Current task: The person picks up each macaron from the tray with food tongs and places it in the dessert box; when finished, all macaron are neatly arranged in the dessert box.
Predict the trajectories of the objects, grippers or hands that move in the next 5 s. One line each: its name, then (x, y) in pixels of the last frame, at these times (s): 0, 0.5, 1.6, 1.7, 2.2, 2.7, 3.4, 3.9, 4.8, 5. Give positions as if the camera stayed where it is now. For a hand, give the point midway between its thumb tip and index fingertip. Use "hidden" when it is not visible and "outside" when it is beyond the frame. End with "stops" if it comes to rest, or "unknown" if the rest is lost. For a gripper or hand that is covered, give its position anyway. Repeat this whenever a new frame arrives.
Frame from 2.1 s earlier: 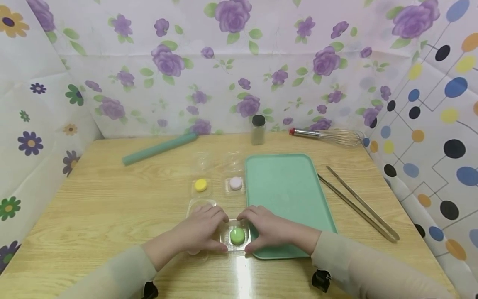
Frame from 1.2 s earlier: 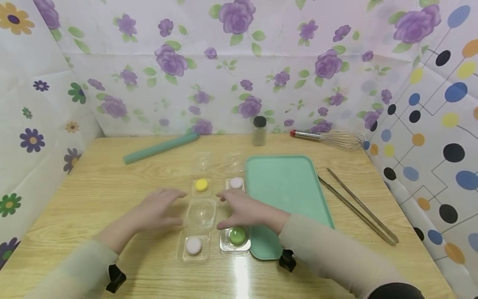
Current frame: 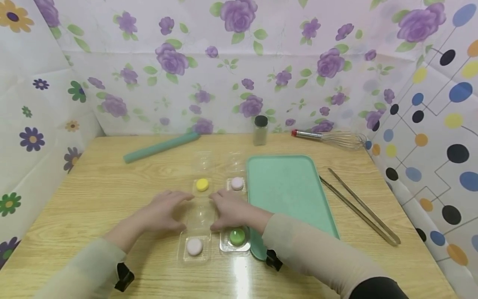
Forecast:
clear plastic dessert box lid: (201, 213) (198, 205) (197, 201) (196, 202) (195, 203) (198, 212) (195, 224) (194, 242) (194, 238) (195, 236)
left hand: (188, 209) (190, 203) (189, 199) (189, 199) (189, 200) (191, 211) (188, 221) (188, 241) (188, 238) (189, 235)
right hand: (208, 209) (206, 202) (201, 188) (201, 189) (199, 199) (201, 210) (200, 220) (199, 237) stops

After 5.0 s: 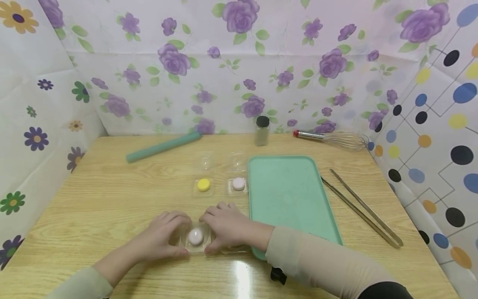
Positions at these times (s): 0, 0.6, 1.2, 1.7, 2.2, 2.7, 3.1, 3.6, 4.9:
left hand: (190, 235) (192, 219) (218, 168) (221, 159) (227, 162) (226, 154) (223, 155) (225, 159) (233, 161)
right hand: (201, 234) (213, 202) (249, 162) (248, 158) (243, 160) (242, 154) (245, 149) (243, 152) (243, 161)

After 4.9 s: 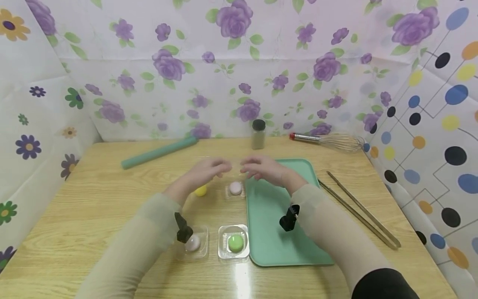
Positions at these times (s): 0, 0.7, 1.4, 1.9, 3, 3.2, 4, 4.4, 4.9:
clear plastic dessert box lid: (235, 169) (235, 185) stops
left hand: (229, 165) (228, 182) (226, 184) (225, 184) (187, 168) (189, 170) (188, 160) (191, 165) (192, 161)
right hand: (240, 165) (236, 181) (237, 185) (237, 185) (210, 167) (208, 168) (207, 165) (207, 170) (208, 155)

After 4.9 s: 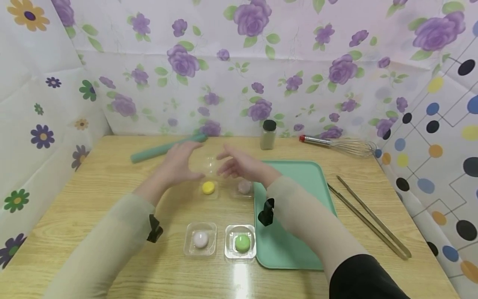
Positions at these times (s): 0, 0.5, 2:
clear plastic dessert box lid: (208, 164) (210, 162) (208, 183)
left hand: (202, 158) (206, 161) (201, 181)
right hand: (218, 153) (217, 156) (212, 183)

